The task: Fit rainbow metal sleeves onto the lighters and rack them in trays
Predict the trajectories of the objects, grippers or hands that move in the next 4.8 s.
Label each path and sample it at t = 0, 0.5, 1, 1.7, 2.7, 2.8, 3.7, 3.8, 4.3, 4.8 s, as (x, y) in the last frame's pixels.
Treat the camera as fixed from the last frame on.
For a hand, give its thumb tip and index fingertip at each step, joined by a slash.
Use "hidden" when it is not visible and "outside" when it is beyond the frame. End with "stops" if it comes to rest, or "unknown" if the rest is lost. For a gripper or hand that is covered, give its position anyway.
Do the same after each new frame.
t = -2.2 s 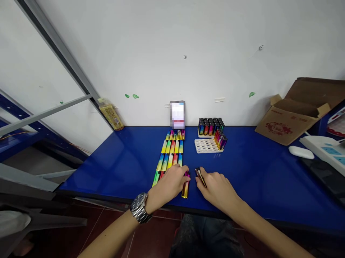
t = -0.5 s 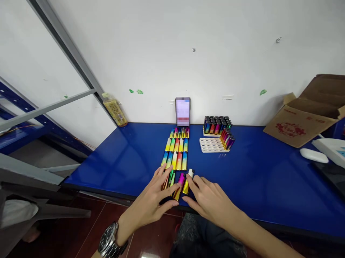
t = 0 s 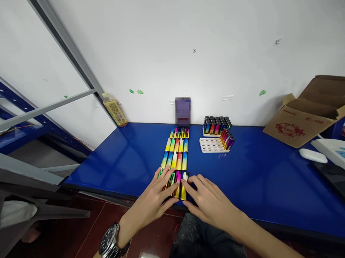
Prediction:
left hand: (174, 197)/(182, 182) (174, 197)/(180, 184) (174, 197)/(180, 183) (180, 131)/(173, 136) (236, 144)/(225, 131) (237, 144)/(226, 131) (234, 144)/(230, 133) (233, 143)/(230, 132) (228, 133)/(230, 127) (226, 126)/(225, 125)
right hand: (186, 200)/(182, 184) (184, 197)/(181, 181) (183, 197)/(181, 180) (210, 171)/(205, 158) (225, 150)/(223, 139) (225, 151)/(223, 140) (225, 152)/(224, 134) (224, 152)/(224, 135) (222, 151)/(222, 138) (221, 150)/(220, 135)

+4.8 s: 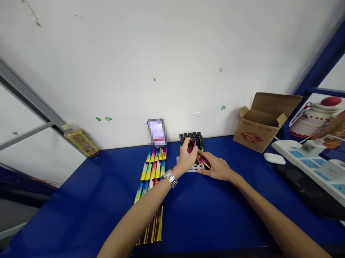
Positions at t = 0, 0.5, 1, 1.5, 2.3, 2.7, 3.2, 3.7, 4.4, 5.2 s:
white perforated tray: (192, 165) (206, 164) (208, 162) (223, 162) stops
magenta and gold lighter: hidden (168, 170) (173, 174) (176, 176) (175, 177) (176, 176) (179, 178) stops
red and gold lighter: hidden (172, 169) (176, 173) (181, 176) (181, 178) (183, 179) (187, 184) (188, 184) (188, 178) (184, 176)
white and gold lighter: hidden (174, 168) (178, 173) (184, 174) (184, 177) (188, 172) (190, 173) stops
red and gold lighter: (204, 162) (222, 160) (186, 163) (195, 161) hidden hidden hidden hidden hidden (198, 174)
magenta and gold lighter: (206, 161) (224, 159) (211, 160) (197, 160) hidden hidden hidden hidden hidden hidden
left hand: (197, 146)/(195, 146) (175, 160)/(174, 157) (180, 167)/(177, 164) (187, 167)/(181, 165) (188, 170)/(181, 167) (191, 167)/(181, 163) (190, 171)/(181, 165) (191, 179)/(185, 166) (182, 180)/(179, 175) (176, 173)/(176, 177)
right hand: (198, 170)/(196, 152) (220, 164)/(215, 156) (186, 166)/(183, 159) (194, 163)/(193, 158) (184, 170)/(184, 175) (189, 173)/(186, 166) (189, 175)/(186, 169) (189, 198)/(183, 174) (186, 194)/(183, 165) (183, 161)/(181, 157)

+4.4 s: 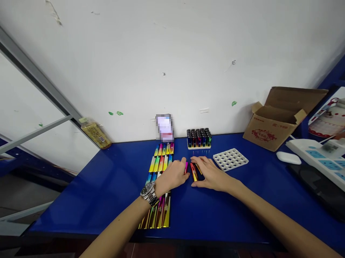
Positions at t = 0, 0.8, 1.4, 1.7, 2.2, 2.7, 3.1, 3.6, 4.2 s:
tray filled with lighters: (199, 138) (199, 138) (205, 137) (210, 137) stops
magenta and gold lighter: (186, 169) (186, 170) (183, 158) (181, 153) (180, 148) (177, 150) (175, 149) stops
red and gold lighter: (194, 172) (190, 170) (187, 159) (186, 155) (184, 148) (181, 149) (178, 148) stops
white and gold lighter: (198, 168) (198, 167) (198, 167) (198, 167) (198, 167) (198, 167) (198, 167) (198, 167) (187, 151)
left hand: (188, 173)/(186, 168) (183, 166)/(183, 170) unknown
right hand: (192, 186)/(190, 159) (190, 155)/(188, 152) (194, 146)/(193, 142) (197, 145)/(197, 140) (184, 155)/(181, 147) (177, 155)/(176, 152) (175, 155)/(175, 150) (184, 154)/(183, 150) (191, 158)/(187, 153)

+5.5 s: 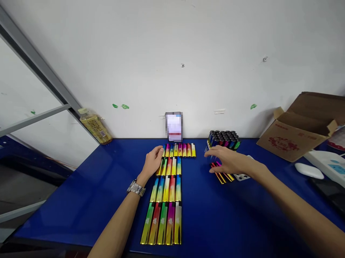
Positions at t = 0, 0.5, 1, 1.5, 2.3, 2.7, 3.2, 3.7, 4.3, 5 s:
red and gold lighter: (218, 174) (211, 170) (205, 160) (202, 151) (197, 150) stops
magenta and gold lighter: (227, 174) (227, 174) (227, 174) (227, 174) (227, 174) (227, 174) (227, 174) (220, 166) (206, 150) (202, 149)
right hand: (210, 171)/(205, 159) (212, 182)/(202, 162) (206, 162)/(206, 163) (203, 152)/(204, 156) (199, 149)/(199, 153) (204, 149)/(204, 151) (212, 149)/(210, 150) (219, 168)/(220, 165) (206, 150)/(207, 154) (204, 147)/(204, 151)

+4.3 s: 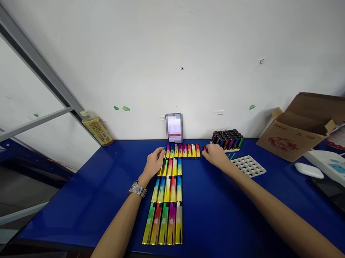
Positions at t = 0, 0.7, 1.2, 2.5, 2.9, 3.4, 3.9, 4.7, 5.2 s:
white and gold lighter: hidden hidden hidden hidden hidden (217, 143) (218, 142) (197, 176) (191, 173)
blue and gold lighter: hidden hidden hidden hidden hidden (215, 143) (216, 141) (185, 161) (174, 155)
left hand: (164, 150)/(165, 148) (164, 150)/(165, 148) (164, 150)/(166, 148) (225, 147)/(220, 133) (222, 150)/(216, 142) (218, 143)/(218, 143) (221, 140)/(220, 140) (202, 163)/(190, 161) (182, 152)/(178, 154)
right hand: (206, 150)/(207, 154) (204, 147)/(204, 151) (202, 147)/(203, 151) (232, 150)/(229, 137) (228, 152)/(224, 139) (229, 152)/(224, 139) (228, 152)/(224, 139) (199, 187)/(195, 170) (191, 186)/(193, 172)

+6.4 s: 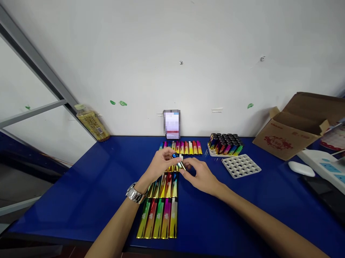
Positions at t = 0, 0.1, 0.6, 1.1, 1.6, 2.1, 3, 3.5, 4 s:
blue and gold lighter: (176, 157) (181, 160) (189, 169) (187, 164) stops
small bunch of rainbow lighters: hidden hidden hidden hidden (211, 142) (213, 140) (201, 149) (186, 156) (171, 149)
blue and gold lighter: hidden hidden hidden hidden hidden hidden (203, 151) (190, 161) (196, 171)
left hand: (182, 159)/(177, 156) (183, 158)/(179, 155) (160, 144)/(160, 149) (158, 146)/(158, 148) (159, 146)/(158, 148) (159, 146)/(159, 148) (173, 149)/(173, 147) (190, 160)/(190, 159) (177, 149)/(174, 155)
right hand: (183, 170)/(183, 169) (184, 168)/(188, 175) (191, 166)/(194, 175) (188, 160)/(191, 167) (192, 149)/(195, 154) (212, 143)/(212, 138) (203, 152)/(204, 150) (188, 159)/(186, 152) (193, 164)/(195, 163)

